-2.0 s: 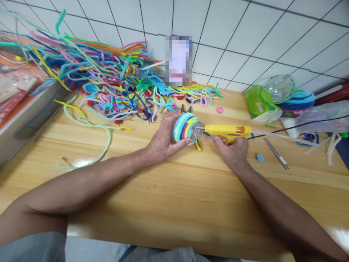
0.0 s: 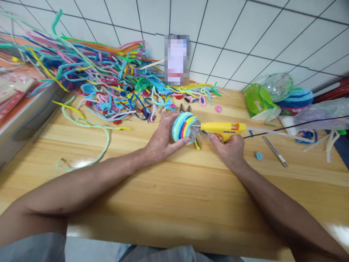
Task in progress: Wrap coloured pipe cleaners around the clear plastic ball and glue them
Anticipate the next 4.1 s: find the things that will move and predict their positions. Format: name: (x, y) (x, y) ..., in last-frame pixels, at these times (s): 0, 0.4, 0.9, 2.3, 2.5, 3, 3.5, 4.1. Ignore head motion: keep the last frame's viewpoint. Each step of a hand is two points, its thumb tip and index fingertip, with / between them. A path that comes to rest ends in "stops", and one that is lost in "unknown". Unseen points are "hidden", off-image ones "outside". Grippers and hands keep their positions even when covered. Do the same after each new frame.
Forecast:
yellow hot glue gun: (224, 129) (223, 128) (225, 129) (225, 129) (224, 129) (223, 128) (223, 129) (257, 105)
right hand: (209, 133)/(215, 143) (208, 133)/(214, 142) (209, 133)/(214, 140) (210, 133)/(214, 141) (209, 133)/(215, 142) (209, 134)/(214, 142) (209, 134)/(214, 142) (245, 114)/(245, 114)

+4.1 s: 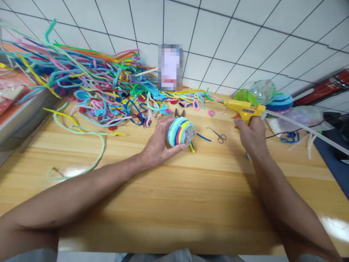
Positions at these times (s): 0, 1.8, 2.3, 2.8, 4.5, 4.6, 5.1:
yellow hot glue gun: (245, 109) hidden (236, 116) stops
left hand: (186, 148)/(177, 119) (187, 142)/(182, 119) (186, 142)/(179, 117) (184, 148)/(177, 117) (42, 65)/(56, 75) (37, 65)/(48, 70) (57, 68)/(58, 76)

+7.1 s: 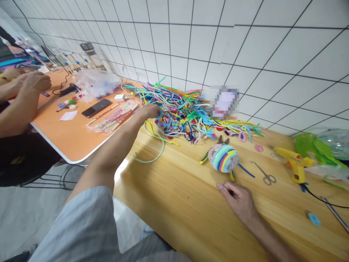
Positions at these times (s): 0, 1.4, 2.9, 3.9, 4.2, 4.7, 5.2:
pale green pipe cleaner: (158, 156) (157, 158) (234, 180) (253, 171) (247, 163) (255, 159) (256, 156)
left hand: (158, 116)/(159, 115) (164, 151)/(158, 152) (237, 154)/(217, 162) (220, 164)/(208, 170) (221, 157)/(208, 164) (241, 172)/(218, 174) (242, 190)/(218, 186)
right hand: (219, 183)/(231, 199) (213, 188)/(213, 188) (240, 162)/(239, 167) (251, 169)/(252, 174) (258, 158)/(260, 149) (248, 163)/(240, 167) (234, 168)/(238, 175)

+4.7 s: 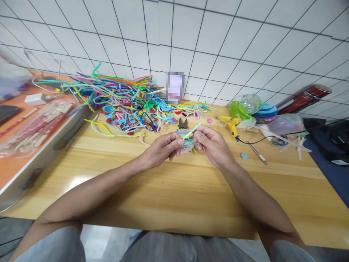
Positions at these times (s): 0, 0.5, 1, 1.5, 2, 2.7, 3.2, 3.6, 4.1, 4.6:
clear plastic ball wrapped in coloured pipe cleaners: (186, 140) (186, 140) (186, 140) (185, 140) (187, 142) (187, 149) (183, 146) (183, 147) (184, 154) (186, 151)
pale green pipe cleaner: (196, 127) (198, 125) (197, 112) (199, 95) (199, 108) (196, 109) (197, 112) (198, 114) (199, 113) (202, 112)
left hand: (190, 141)/(178, 151) (195, 155)/(180, 161) (186, 151)/(179, 159) (186, 147)/(178, 138) (187, 155)/(181, 130) (189, 164)/(185, 134) (188, 160)/(180, 138) (186, 159)/(181, 135) (182, 168)/(186, 142) (188, 164)/(187, 141)
right hand: (193, 132)/(192, 138) (185, 140)/(192, 145) (184, 143)/(190, 145) (196, 131)/(198, 135) (197, 128)/(197, 131) (197, 130)/(194, 132) (196, 130)/(193, 132) (196, 129)/(194, 132) (196, 131)/(193, 133) (199, 127)/(196, 129)

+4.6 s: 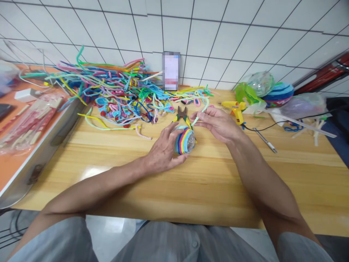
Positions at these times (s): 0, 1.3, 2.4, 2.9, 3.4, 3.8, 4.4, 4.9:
clear plastic ball wrapped in coloured pipe cleaners: (185, 142) (181, 141) (181, 140) (181, 140) (180, 140) (180, 141) (178, 141) (177, 140)
yellow hot glue gun: (236, 108) (236, 108) (236, 108) (236, 108) (236, 108) (235, 106) (233, 100) (218, 110)
pale green pipe cleaner: (201, 95) (190, 100) (191, 101) (194, 97) (196, 114) stops
left hand: (187, 155)/(185, 131) (189, 155)/(184, 127) (188, 154)/(185, 126) (187, 154)/(183, 127) (186, 152)/(181, 126) (186, 153)/(181, 128) (187, 158)/(182, 127) (181, 151)/(181, 132)
right hand: (197, 113)/(195, 117) (184, 126)/(189, 129) (182, 129)/(188, 129) (187, 122)/(194, 125) (214, 111)/(217, 119) (235, 118)/(245, 114) (224, 110)/(229, 108) (206, 117)/(218, 118)

